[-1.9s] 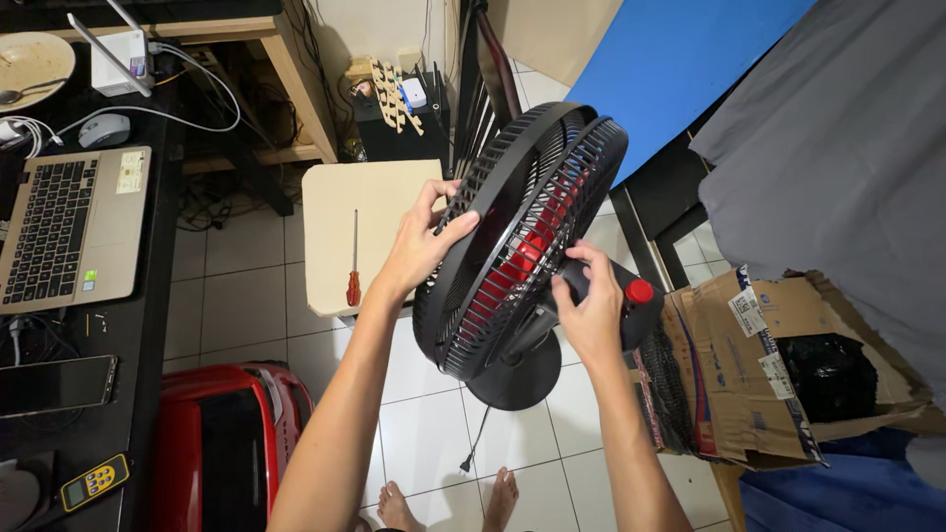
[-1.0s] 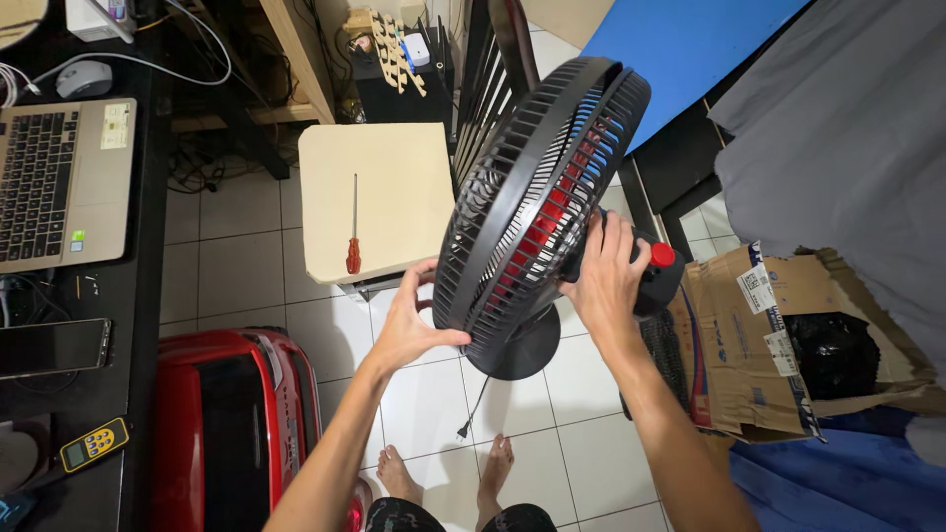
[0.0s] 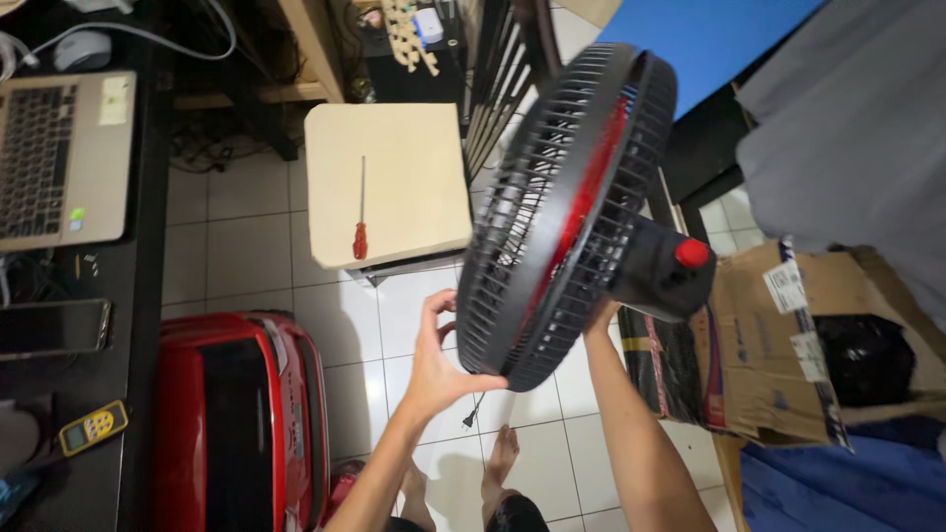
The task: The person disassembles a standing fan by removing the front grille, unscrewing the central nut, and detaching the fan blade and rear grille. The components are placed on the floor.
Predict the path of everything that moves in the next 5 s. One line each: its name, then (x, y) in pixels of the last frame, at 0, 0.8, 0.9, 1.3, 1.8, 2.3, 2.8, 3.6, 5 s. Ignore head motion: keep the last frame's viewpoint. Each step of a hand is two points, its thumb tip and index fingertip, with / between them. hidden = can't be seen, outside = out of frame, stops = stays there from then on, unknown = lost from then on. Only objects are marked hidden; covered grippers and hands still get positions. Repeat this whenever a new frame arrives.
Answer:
black front fan grille with red badge: (532, 207) (360, 303) (347, 309) (322, 209) (344, 174) (360, 165) (372, 177) (356, 175) (356, 175)
black standing fan with rear grille: (603, 236) (573, 249) (574, 251) (567, 238) (582, 226) (578, 210) (583, 197) (568, 224) (533, 250)
red fan blade: (579, 207) (520, 252) (520, 256) (518, 245) (552, 253) (546, 255) (547, 247) (526, 259) (487, 258)
white central blade nut: hidden (491, 263) (493, 266) (491, 256) (526, 272) (528, 286) (530, 273) (504, 276) (447, 280)
left hand: (509, 382)/(457, 293) (390, 424)/(317, 385) (372, 421)/(306, 387) (356, 302)/(274, 276) (386, 244)/(357, 192) (395, 228)/(377, 186) (409, 220)/(400, 187) (432, 238)/(427, 222) (449, 286)/(443, 262)
right hand: (565, 282)/(580, 273) (527, 305)/(532, 295) (531, 307)/(536, 297) (536, 313)/(543, 303) (521, 301)/(528, 291) (513, 285)/(517, 276) (509, 282)/(512, 273) (525, 301)/(523, 293) (563, 273)/(544, 245)

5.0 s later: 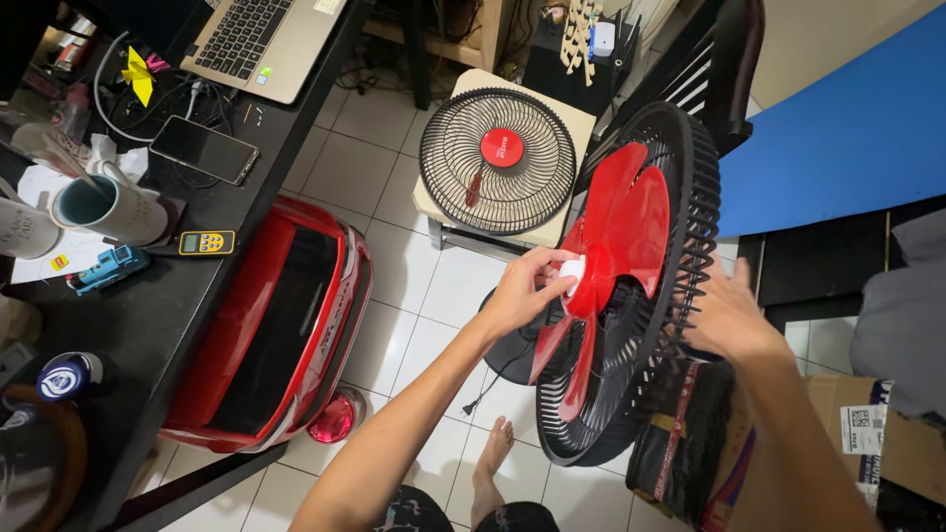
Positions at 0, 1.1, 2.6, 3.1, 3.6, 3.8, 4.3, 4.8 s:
black standing fan with rear grille: (643, 288) (572, 315) stops
red fan blade: (596, 275) (533, 324) (557, 312) (557, 312) (557, 312) (553, 309) (559, 308) (560, 304)
white central blade nut: (571, 275) (513, 342) (532, 339) (535, 330) stops
left hand: (571, 281)/(574, 258) (520, 356)/(506, 335) (489, 338)/(509, 330) (438, 242)/(423, 214) (475, 271)/(470, 243) (500, 324)/(500, 268) (507, 318)/(496, 292) (506, 313)/(499, 285)
right hand: (671, 321)/(666, 287) (597, 299)/(565, 272) (529, 331)/(507, 329) (536, 325)/(515, 320) (530, 323)/(510, 328) (526, 323)/(505, 329) (519, 318)/(496, 344) (510, 318)/(516, 343)

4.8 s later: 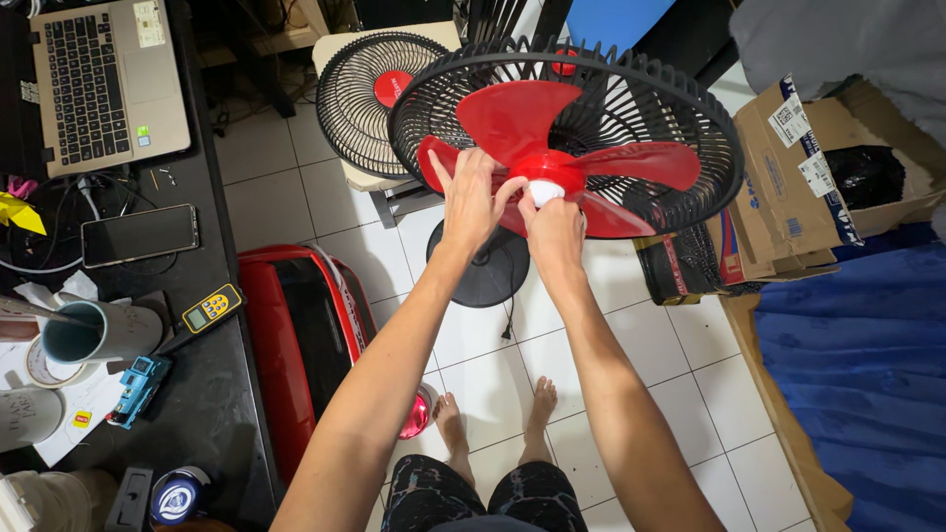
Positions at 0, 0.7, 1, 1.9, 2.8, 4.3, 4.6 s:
right hand: (524, 191)/(539, 213) (546, 192)/(523, 207) (539, 190)/(526, 209) (545, 190)/(525, 210) (520, 197)/(537, 219) (523, 199)/(512, 211) (523, 194)/(517, 219)

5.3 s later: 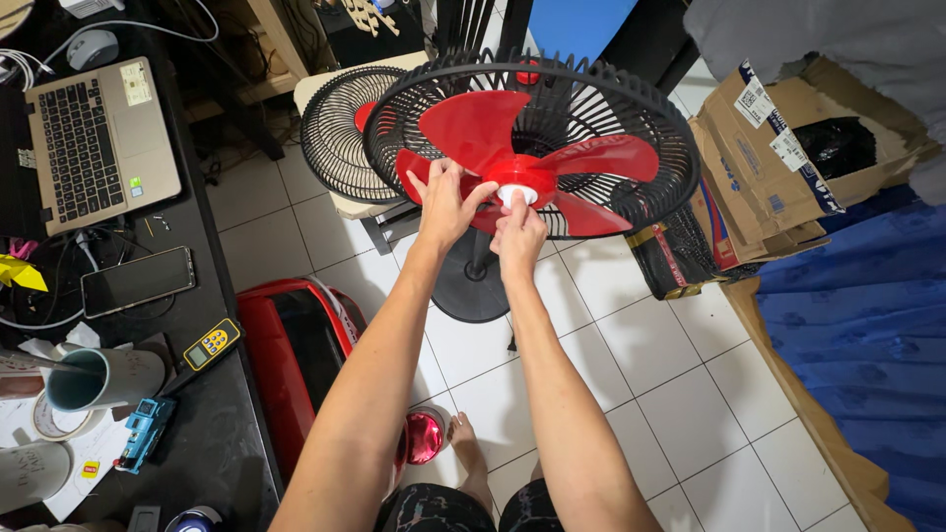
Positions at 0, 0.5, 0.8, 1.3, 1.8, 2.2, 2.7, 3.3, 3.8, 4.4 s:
right hand: (522, 193)/(501, 211) (507, 189)/(514, 197) (521, 189)/(497, 209) (514, 191)/(519, 208) (533, 196)/(507, 212) (498, 196)/(515, 214) (531, 202)/(492, 218) (527, 198)/(515, 212) (508, 199)/(526, 210) (506, 210)/(541, 203)

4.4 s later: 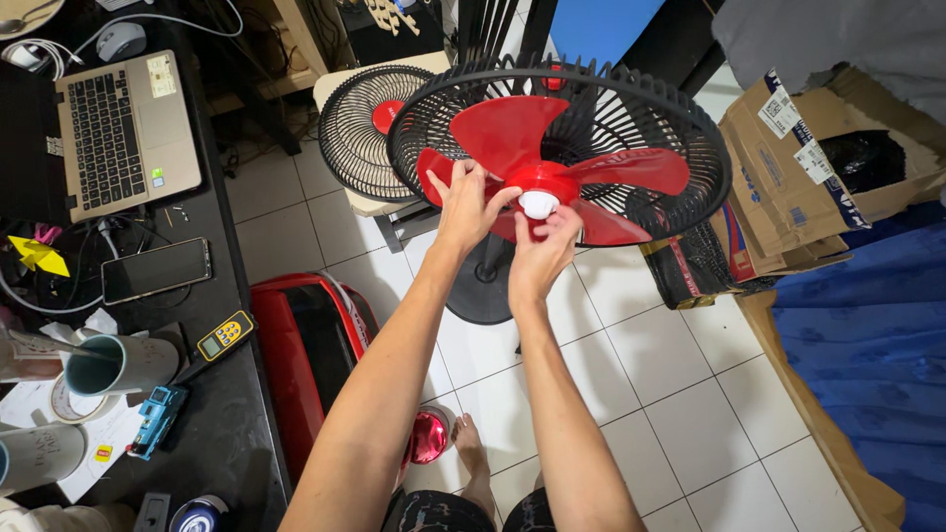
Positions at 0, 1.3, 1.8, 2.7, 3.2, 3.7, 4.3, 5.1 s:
white central blade nut: (538, 204) (538, 206) (536, 205) (533, 203) (535, 199) (535, 200) (536, 203) (528, 237)
left hand: (518, 193)/(498, 177) (518, 194)/(500, 179) (518, 193)/(500, 177) (515, 190)/(490, 166) (542, 199)/(511, 195) (537, 192)/(514, 195) (547, 199)/(522, 197) (504, 233)/(522, 224)
right hand: (520, 214)/(556, 208) (551, 213)/(518, 230) (550, 208)/(527, 224) (550, 206)/(515, 214) (661, 178)/(701, 171) (621, 208)/(626, 193) (607, 182)/(593, 177) (616, 182)/(599, 180)

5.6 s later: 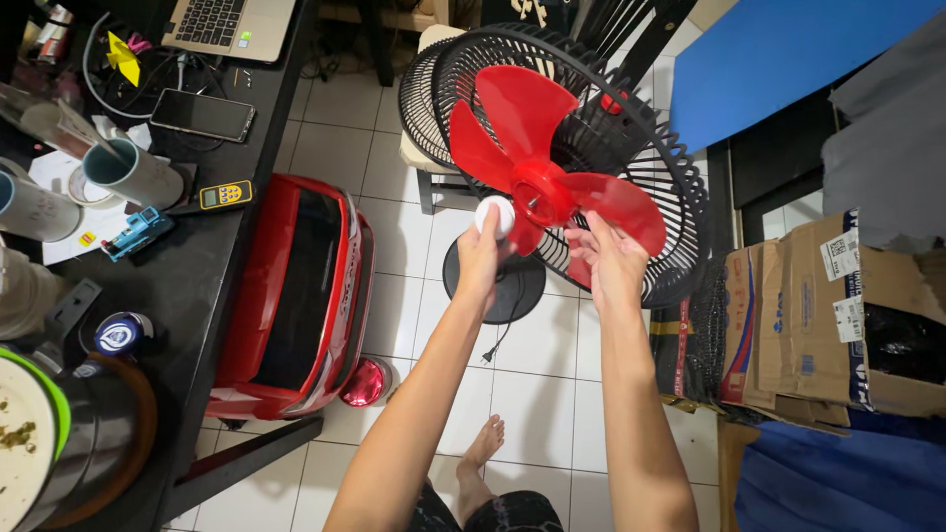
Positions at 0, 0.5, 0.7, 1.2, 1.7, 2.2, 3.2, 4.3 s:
black standing fan with rear grille: (569, 170) (569, 170) (569, 170) (569, 170) (585, 170) (569, 176) (555, 185) (547, 191)
red fan blade: (542, 191) (537, 193) (541, 190) (550, 203) (548, 195) (548, 190) (534, 194) (526, 201)
white central blade nut: (495, 216) (500, 203) (488, 215) (514, 247) (521, 233) (545, 231) (532, 235) (528, 233)
left hand: (490, 208)/(506, 207) (478, 195)/(501, 191) (480, 209)/(495, 207) (521, 228)/(517, 226) (547, 216)/(504, 198) (583, 225)/(509, 169) (570, 227)/(502, 174) (560, 230)/(503, 176)
right hand: (593, 216)/(587, 210) (586, 217)/(575, 218) (595, 229)/(587, 215) (817, 253)/(796, 252) (643, 154)/(635, 145) (612, 176)/(590, 153) (590, 176)/(569, 153) (583, 194)/(565, 150)

